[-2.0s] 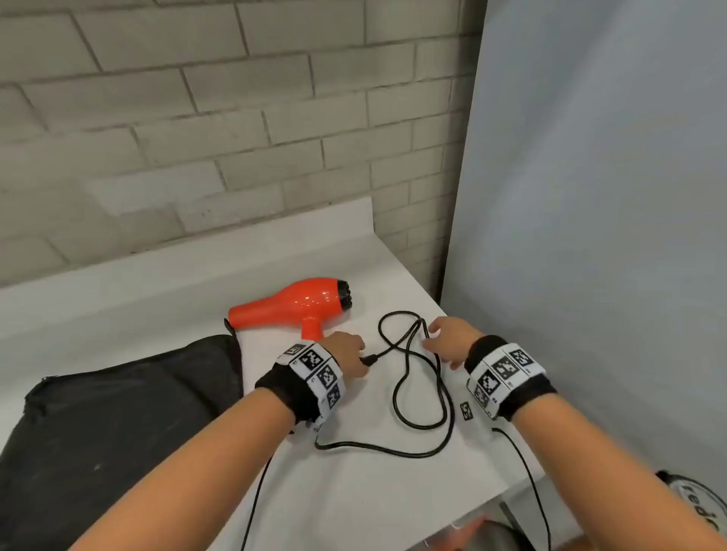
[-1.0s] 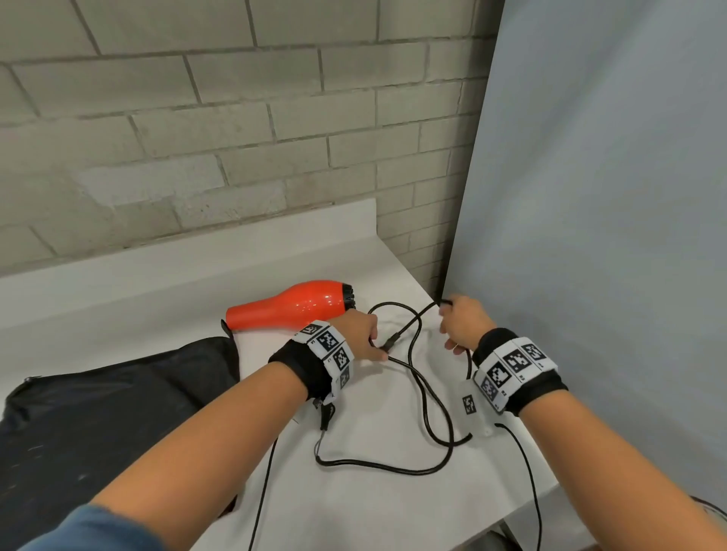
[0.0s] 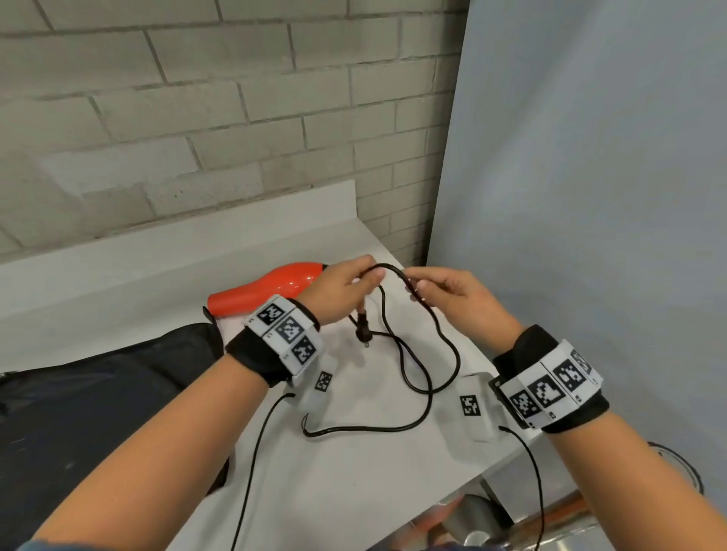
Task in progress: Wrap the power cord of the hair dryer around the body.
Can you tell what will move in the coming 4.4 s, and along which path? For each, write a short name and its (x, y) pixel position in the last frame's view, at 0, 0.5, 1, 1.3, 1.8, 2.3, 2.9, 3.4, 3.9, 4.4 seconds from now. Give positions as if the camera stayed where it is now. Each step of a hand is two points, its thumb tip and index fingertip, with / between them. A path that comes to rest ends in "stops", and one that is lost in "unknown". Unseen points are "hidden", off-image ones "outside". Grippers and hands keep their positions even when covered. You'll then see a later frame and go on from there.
orange hair dryer: (284, 285) (284, 285) (284, 285) (284, 285) (284, 285) (284, 285) (284, 285) (284, 285) (284, 285) (275, 297)
black power cord: (407, 347) (377, 331) (361, 307) (372, 289) (373, 295) (414, 342) (396, 328) (379, 347) (371, 356) (358, 347)
left hand: (383, 268)/(376, 284) (327, 240)/(323, 261) (314, 287)/(313, 313) (292, 257)/(305, 271) (218, 198)/(233, 191) (314, 291)/(331, 291) (403, 302)/(392, 247) (329, 266)/(330, 272) (283, 322)/(301, 312) (303, 348)/(309, 326)
right hand: (411, 284)/(394, 273) (388, 344)/(389, 334) (406, 280)/(410, 290) (453, 272)/(438, 268) (470, 341)/(452, 332) (442, 346)/(444, 322) (415, 331)/(407, 326) (454, 353)/(444, 342) (437, 359)/(444, 348) (353, 378)/(339, 352)

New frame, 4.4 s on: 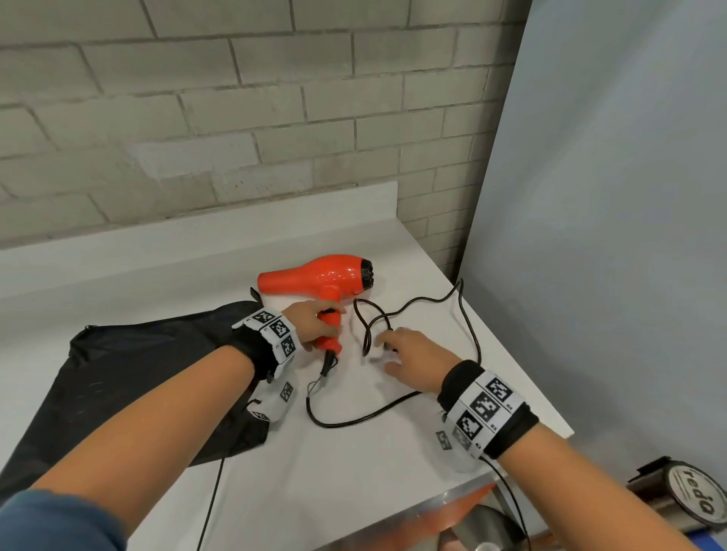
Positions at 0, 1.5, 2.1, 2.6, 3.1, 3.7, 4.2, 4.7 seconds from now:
orange hair dryer: (327, 277) (328, 325) (295, 317) (318, 323) (325, 318) (342, 305) (352, 310) (353, 307)
black power cord: (392, 335) (387, 323) (375, 336) (380, 337) (375, 337) (401, 270) (384, 264) (389, 256)
left hand: (341, 332)/(347, 312) (350, 287)/(351, 279) (348, 180)/(361, 221) (349, 173)/(375, 165) (364, 179)/(378, 162) (370, 161)/(388, 183) (365, 172)/(391, 162) (379, 194)/(393, 180)
right hand: (386, 363)/(374, 338) (384, 256)/(374, 257) (391, 181)/(381, 173) (376, 260)/(371, 231) (388, 253)/(382, 248) (405, 171)/(386, 162) (384, 270)/(370, 239) (404, 260)/(382, 246)

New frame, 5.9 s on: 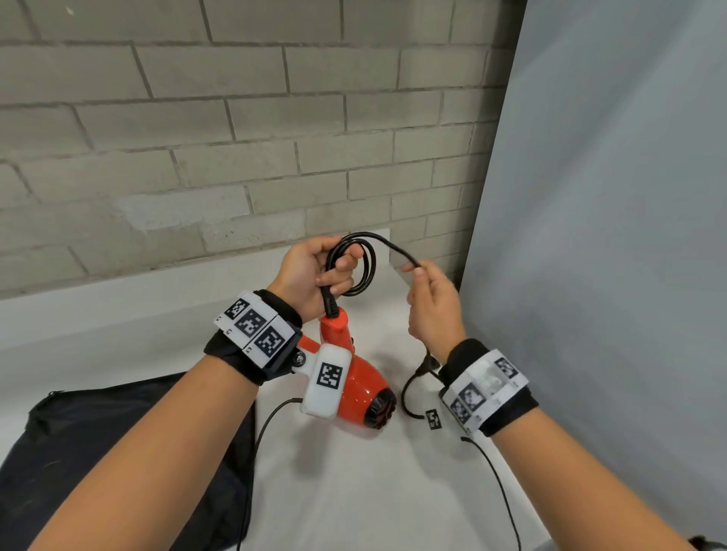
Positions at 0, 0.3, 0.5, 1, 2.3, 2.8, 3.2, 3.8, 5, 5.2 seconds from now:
black power cord: (361, 264) (363, 268) (362, 263) (365, 278) (383, 276) (380, 279) (380, 280) (386, 277) stops
left hand: (340, 239)/(362, 253) (350, 238)/(384, 245) (349, 235)/(380, 235) (367, 245)/(394, 272) (372, 265)/(392, 254) (367, 265)/(372, 253) (355, 265)/(363, 241) (362, 263)/(375, 246) (362, 258)/(370, 241) (363, 261)/(369, 238)
right hand: (417, 268)/(399, 270) (365, 326)/(359, 302) (376, 336)/(365, 318) (377, 300)/(363, 283) (397, 258)/(387, 254) (394, 248)/(384, 269) (429, 263)/(407, 261) (444, 378)/(447, 374) (393, 286)/(399, 288) (381, 286)/(391, 279)

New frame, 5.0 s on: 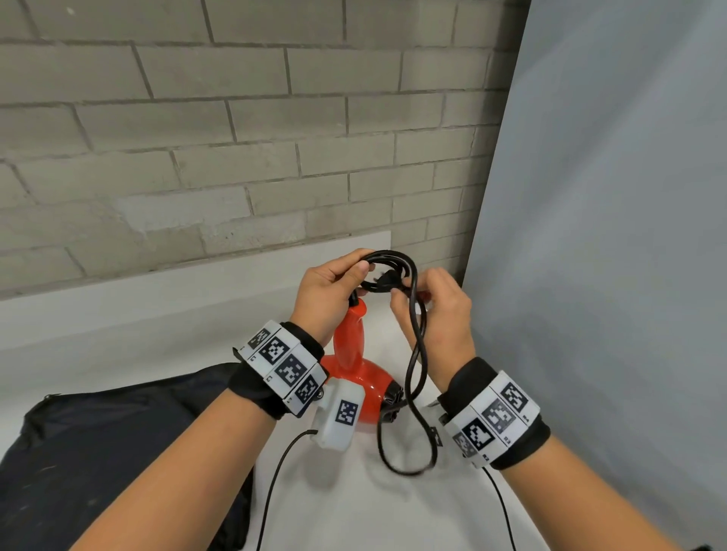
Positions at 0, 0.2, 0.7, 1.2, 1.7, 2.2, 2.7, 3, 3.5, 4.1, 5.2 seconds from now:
orange hair dryer: (360, 385) (360, 386) (363, 390) (352, 386) (350, 388) (350, 386) stops
black power cord: (390, 275) (389, 277) (393, 281) (366, 280) (362, 285) (365, 286) (352, 282) (352, 285) (351, 280) (350, 287) (361, 276)
left hand: (364, 262)/(373, 244) (366, 264)/(372, 241) (378, 270)/(396, 250) (350, 249)/(370, 259) (345, 256)/(363, 260) (348, 256)/(367, 261) (327, 253)/(335, 260) (334, 248)/(336, 263) (340, 248)/(334, 264) (343, 259)/(341, 266) (354, 260)/(371, 263)
right hand: (395, 290)/(402, 292) (383, 290)/(393, 283) (390, 271)/(387, 247) (452, 336)/(444, 339) (391, 298)/(377, 300) (373, 311)/(365, 266) (426, 314)/(415, 321) (410, 341)/(395, 294) (382, 283)/(371, 282) (378, 276)/(364, 289) (371, 261)/(376, 259)

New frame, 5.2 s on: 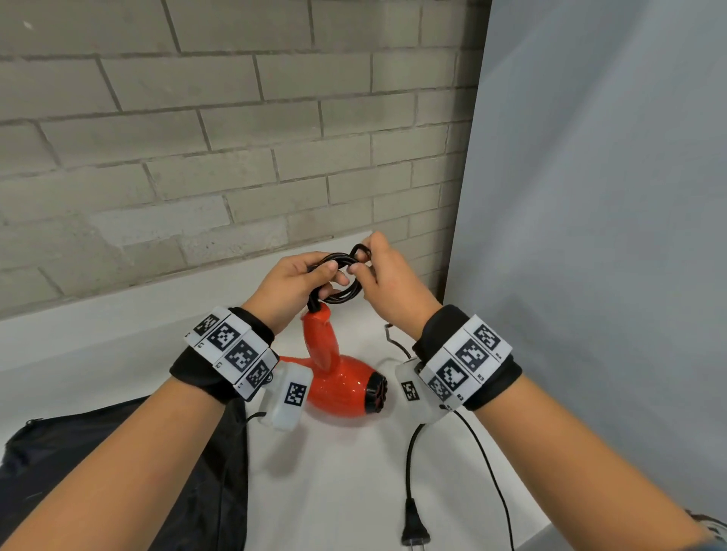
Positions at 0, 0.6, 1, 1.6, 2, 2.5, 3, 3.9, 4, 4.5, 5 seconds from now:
black power cord: (342, 277) (338, 279) (340, 287) (350, 280) (354, 283) (348, 284) (354, 287) (349, 280) (352, 280) (353, 279) (349, 284)
right hand: (351, 261)/(356, 259) (339, 278)/(341, 273) (346, 286)/(339, 271) (414, 387)/(425, 387) (400, 493)/(420, 478) (501, 349)/(488, 342) (387, 292)/(380, 290) (363, 296)/(357, 299) (368, 292)/(359, 293) (355, 295)/(351, 299) (339, 291)/(340, 277)

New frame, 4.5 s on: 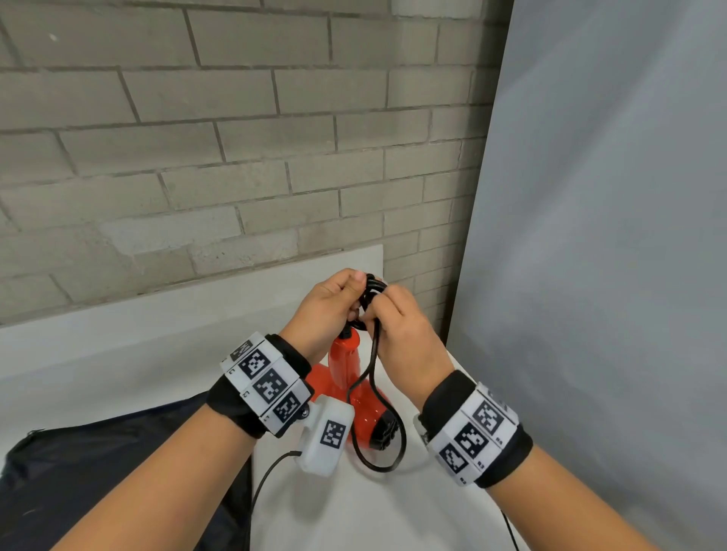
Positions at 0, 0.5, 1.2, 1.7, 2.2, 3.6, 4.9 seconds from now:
orange hair dryer: (357, 403) (351, 403) (353, 404) (349, 403) (368, 408) (350, 418) (341, 401)
black power cord: (368, 299) (364, 304) (368, 307) (364, 310) (373, 318) (362, 321) (346, 298)
left hand: (360, 271)/(377, 286) (357, 277)/(371, 287) (362, 280)/(375, 286) (350, 277)/(362, 291) (360, 284)/(371, 296) (362, 291)/(359, 306) (334, 277)/(346, 265)
right hand: (369, 316)/(365, 320) (353, 311)/(354, 295) (372, 337)/(359, 309) (412, 357)/(411, 355) (361, 335)/(352, 325) (390, 268)/(390, 281) (393, 386)/(361, 378)

